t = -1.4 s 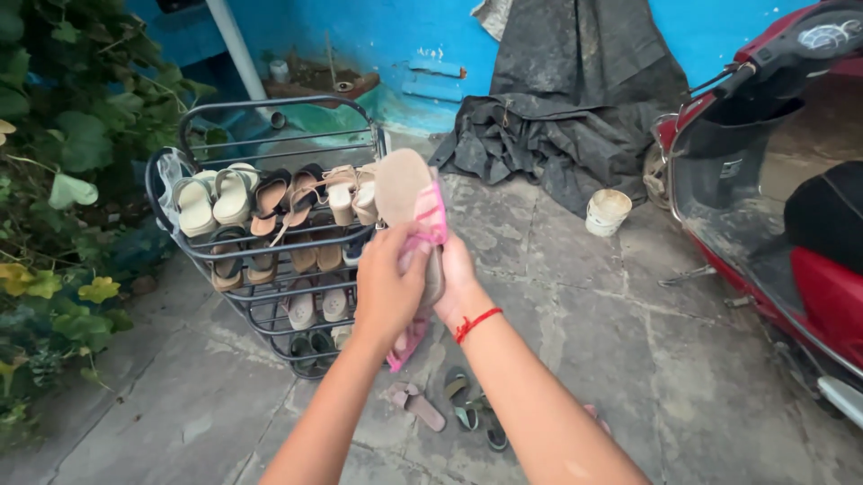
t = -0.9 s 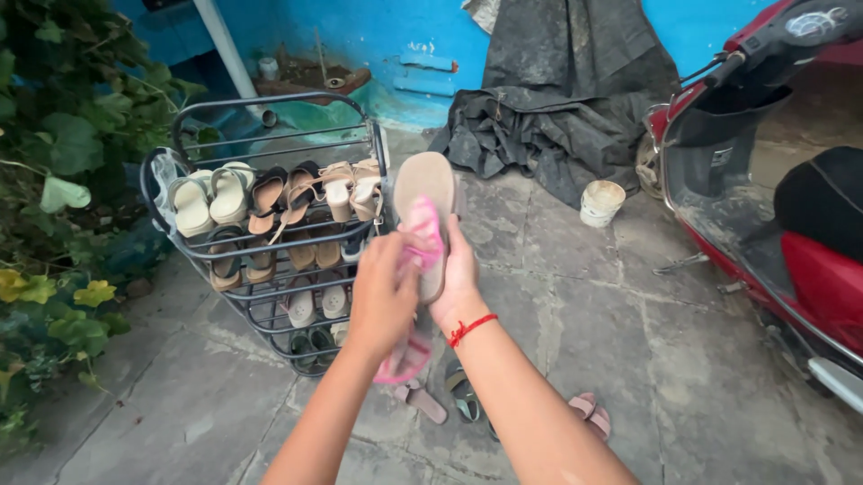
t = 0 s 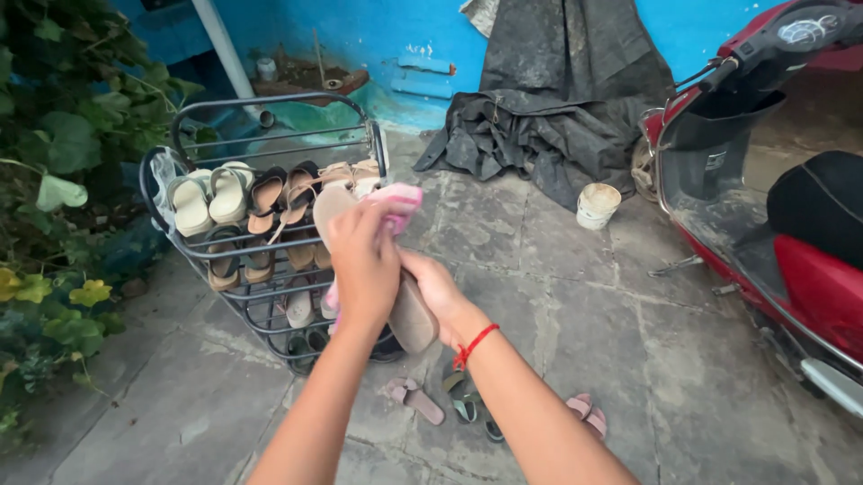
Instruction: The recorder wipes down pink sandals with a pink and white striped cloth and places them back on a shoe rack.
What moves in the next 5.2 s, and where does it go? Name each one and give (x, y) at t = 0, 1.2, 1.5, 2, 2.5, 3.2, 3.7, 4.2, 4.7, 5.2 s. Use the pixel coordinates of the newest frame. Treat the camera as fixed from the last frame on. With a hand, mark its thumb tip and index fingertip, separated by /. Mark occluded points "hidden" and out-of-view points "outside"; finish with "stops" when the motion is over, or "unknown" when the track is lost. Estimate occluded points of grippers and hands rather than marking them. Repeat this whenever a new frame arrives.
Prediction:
pink bow sandal: (384, 276) (433, 213) (405, 247) (411, 211) (447, 226) (402, 246) (417, 187) (386, 217) (488, 155) (444, 162)
pink and white striped cloth: (388, 213) (399, 210) (384, 186) (417, 218) (386, 273) (324, 211) (393, 245) (382, 310) (443, 220) (420, 349)
left hand: (385, 230)/(392, 208) (394, 222)/(386, 204) (379, 208)/(377, 189) (406, 238)/(413, 213) (381, 282)/(393, 261) (328, 209)/(309, 198) (435, 262)/(433, 222) (377, 201)/(375, 176) (425, 252)/(446, 208) (386, 235)/(405, 245)
right hand: (396, 245)/(373, 261) (457, 204)/(425, 201) (424, 221)/(395, 233) (440, 208)/(410, 216) (482, 215)/(445, 206) (398, 246)/(405, 242) (441, 231)/(419, 234) (406, 239)/(401, 221) (499, 168)/(477, 157) (442, 192)/(432, 178)

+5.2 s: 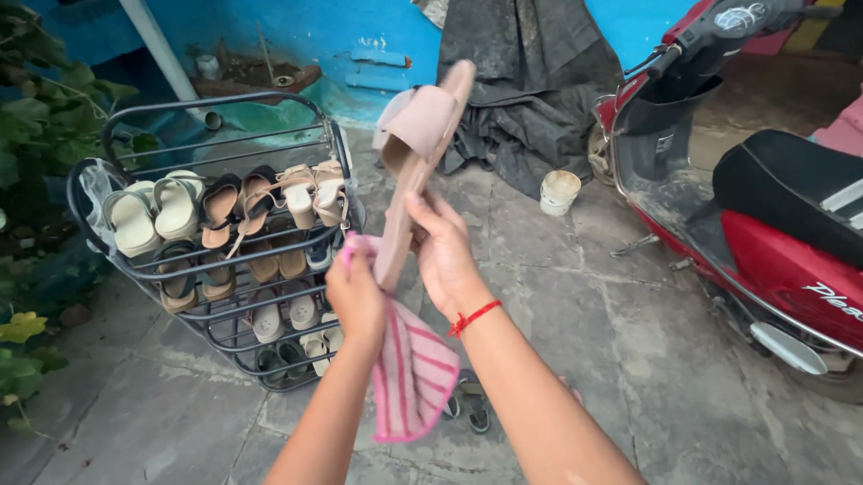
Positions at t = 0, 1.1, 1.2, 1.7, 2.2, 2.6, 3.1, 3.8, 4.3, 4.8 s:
pink bow sandal: (417, 162) (352, 254) (367, 255) (345, 208) (291, 256) (286, 235) (217, 168) (237, 149) (288, 159) (319, 242)
pink and white striped cloth: (405, 357) (258, 253) (273, 264) (373, 336) (328, 337) (293, 311) (229, 212) (188, 176) (298, 237) (265, 300)
left hand: (359, 241)/(379, 250) (283, 195)/(266, 150) (330, 219)/(330, 175) (376, 229)/(365, 245) (309, 266)/(318, 269) (275, 253)/(280, 263) (217, 213)/(230, 208) (198, 181)/(177, 182) (262, 219)/(273, 191) (252, 277)/(263, 259)
right hand: (417, 194)/(405, 179) (369, 277)/(373, 242) (366, 274)/(373, 240) (380, 244)/(387, 227) (338, 307)/(350, 253) (310, 282)/(335, 279) (235, 198)/(224, 218) (270, 151)/(258, 162) (314, 169)/(301, 184) (335, 273)/(347, 246)

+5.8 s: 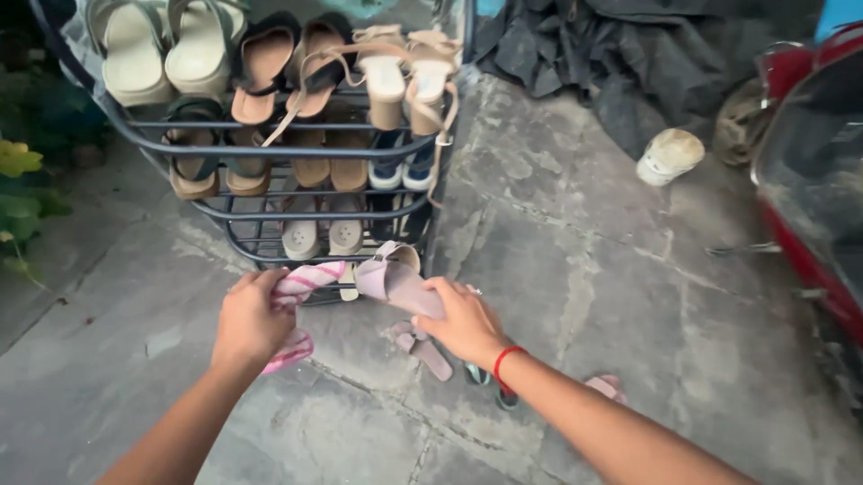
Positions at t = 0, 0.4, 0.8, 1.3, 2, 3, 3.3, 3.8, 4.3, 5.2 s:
pink bow sandal: (398, 283) (318, 287) (251, 268) (259, 222) (266, 233) stops
pink bow sandal: (422, 349) (422, 349) (422, 349) (422, 349) (422, 349) (422, 349) (422, 349) (422, 349) (445, 363) (499, 235)
pink and white striped cloth: (297, 303) (268, 312) (231, 300) (229, 313) (246, 334) (413, 362) (424, 377) (418, 377) (403, 384) (441, 264)
left hand: (286, 304)/(285, 269) (249, 313)/(247, 281) (219, 308)/(212, 285) (214, 305)/(206, 294) (233, 328)/(228, 316) (404, 357)/(400, 333) (414, 378)/(412, 361) (409, 379)/(406, 366) (396, 381)/(393, 368) (436, 239)/(425, 225)
right hand: (416, 321)/(429, 286) (335, 325)/(351, 295) (252, 293)/(281, 274) (251, 237)/(281, 220) (264, 273)/(293, 240) (481, 344)/(491, 316) (475, 374)/(491, 346) (437, 396)/(462, 361) (447, 388)/(470, 372) (502, 270)/(506, 281)

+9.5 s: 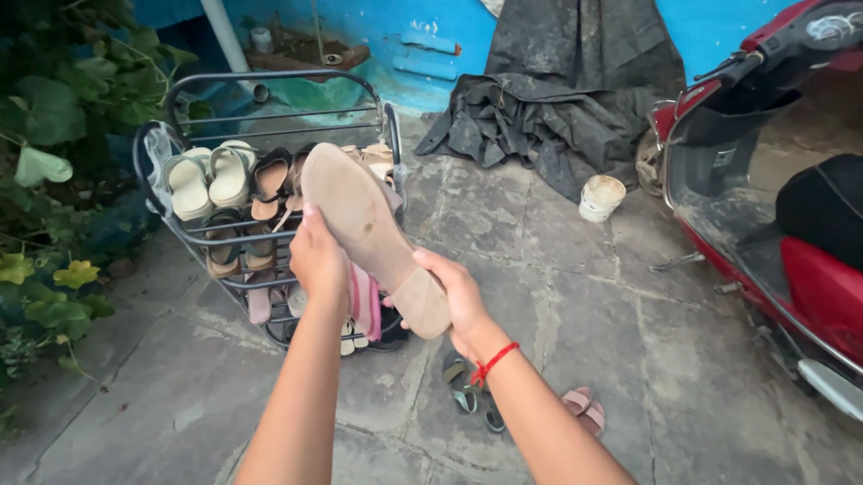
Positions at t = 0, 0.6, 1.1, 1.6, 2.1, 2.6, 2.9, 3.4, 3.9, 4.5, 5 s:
pink bow sandal: (374, 240) (402, 182) (401, 230) (464, 205) (408, 216) (401, 203) (442, 189) (408, 226) (427, 170) (395, 169) (388, 172)
pink and white striped cloth: (361, 296) (425, 209) (402, 209) (425, 270) (431, 223) (426, 205) (477, 219) (398, 190) (454, 200) (409, 189) (386, 210)
left hand: (308, 205)/(324, 209) (426, 249)/(420, 214) (397, 238)/(392, 215) (410, 256)/(405, 237) (423, 257)/(411, 220) (425, 232)/(416, 208) (471, 250)/(461, 225) (379, 187)/(379, 170) (431, 229)/(440, 188) (387, 224)/(392, 182) (373, 208)/(376, 169)
right hand: (419, 251)/(392, 258) (449, 228)/(433, 232) (429, 245)/(409, 245) (470, 217)/(443, 220) (423, 261)/(439, 214) (431, 245)/(417, 229) (467, 215)/(446, 214) (431, 221)/(405, 215) (464, 209)/(446, 202) (433, 200)/(411, 192) (406, 203)/(402, 173)

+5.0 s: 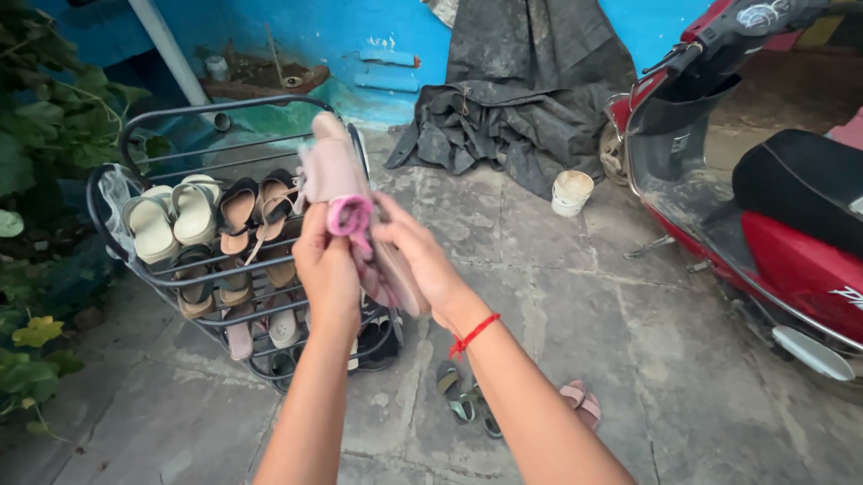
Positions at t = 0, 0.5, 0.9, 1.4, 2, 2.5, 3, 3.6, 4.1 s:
pink bow sandal: (351, 195) (396, 214) (416, 204) (404, 254) (409, 270) (415, 282) (427, 270) stops
pink and white striped cloth: (355, 232) (415, 244) (424, 222) (330, 203) (322, 217) (328, 297) (375, 239) (356, 245) (392, 223)
left hand: (341, 232)/(340, 193) (414, 240)/(402, 189) (420, 208)/(414, 169) (324, 227)/(328, 200) (329, 223)/(315, 200) (294, 252)/(291, 236) (369, 249)/(382, 230) (351, 259)/(355, 235) (382, 256)/(391, 227)
right hand: (371, 224)/(366, 194) (430, 182)/(393, 193) (446, 175)/(401, 178) (437, 206)/(391, 211) (434, 225)/(390, 226) (450, 237)/(395, 245) (464, 223)/(418, 220) (449, 226)/(404, 233) (461, 220)/(415, 222)

